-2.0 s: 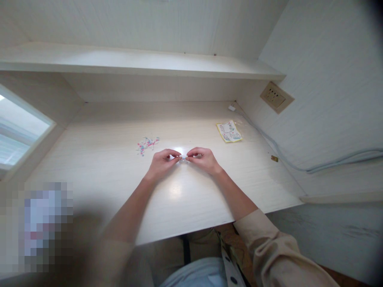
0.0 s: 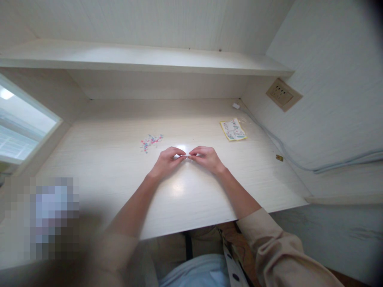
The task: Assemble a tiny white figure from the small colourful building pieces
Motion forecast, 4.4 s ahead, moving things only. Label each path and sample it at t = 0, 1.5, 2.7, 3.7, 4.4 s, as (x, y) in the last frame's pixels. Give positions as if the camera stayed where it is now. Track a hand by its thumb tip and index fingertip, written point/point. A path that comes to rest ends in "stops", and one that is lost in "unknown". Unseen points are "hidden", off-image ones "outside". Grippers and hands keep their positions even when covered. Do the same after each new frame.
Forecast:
small white building-block piece: (183, 156) (172, 158) (129, 170) (180, 158) (181, 158)
left hand: (185, 158)/(186, 156) (179, 158)/(179, 158) (134, 170)/(136, 166) (181, 160)/(181, 156) (182, 160)/(181, 157)
right hand: (190, 157)/(189, 156) (186, 160)/(184, 157) (155, 147)/(156, 151) (184, 157)/(183, 156) (185, 158)/(184, 157)

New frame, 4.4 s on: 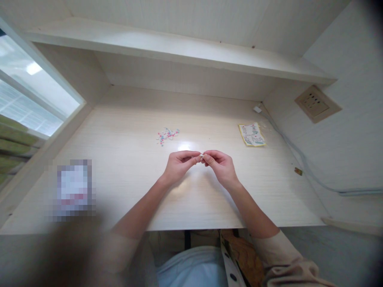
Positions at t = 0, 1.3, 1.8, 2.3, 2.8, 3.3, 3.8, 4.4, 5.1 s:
small white building-block piece: (200, 156) (199, 157) (199, 158) (199, 161) (201, 165) (193, 145) (199, 138) (193, 144) (200, 140)
left hand: (202, 159)/(201, 155) (201, 162)/(200, 156) (201, 163)/(199, 157) (202, 165)/(199, 161) (205, 167)/(203, 166) (198, 147)/(198, 146) (201, 139)/(200, 138) (197, 145)/(197, 144) (201, 141)/(201, 138)
right hand: (205, 157)/(202, 156) (206, 159)/(203, 160) (208, 158)/(204, 158) (218, 164)/(215, 166) (215, 164)/(212, 165) (212, 146)/(210, 148) (206, 139)/(204, 140) (205, 147)/(202, 147) (205, 143)/(203, 141)

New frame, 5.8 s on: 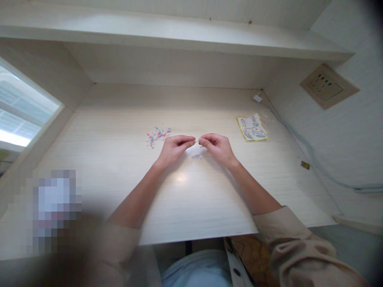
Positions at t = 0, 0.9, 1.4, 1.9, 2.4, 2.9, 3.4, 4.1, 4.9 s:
right hand: (200, 141)/(198, 142) (202, 138)/(199, 142) (204, 139)/(203, 143) (206, 143)/(205, 147) (206, 144)/(204, 147) (208, 143)/(206, 146) (207, 144)/(205, 145) (206, 141)/(202, 141) (201, 143)/(199, 149)

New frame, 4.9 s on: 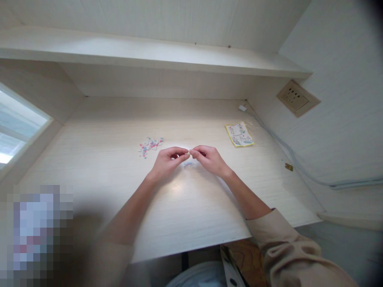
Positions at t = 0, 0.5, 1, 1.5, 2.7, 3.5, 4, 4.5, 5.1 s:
small white building-block piece: (188, 153) (180, 152) (180, 153) (186, 152) (188, 152) stops

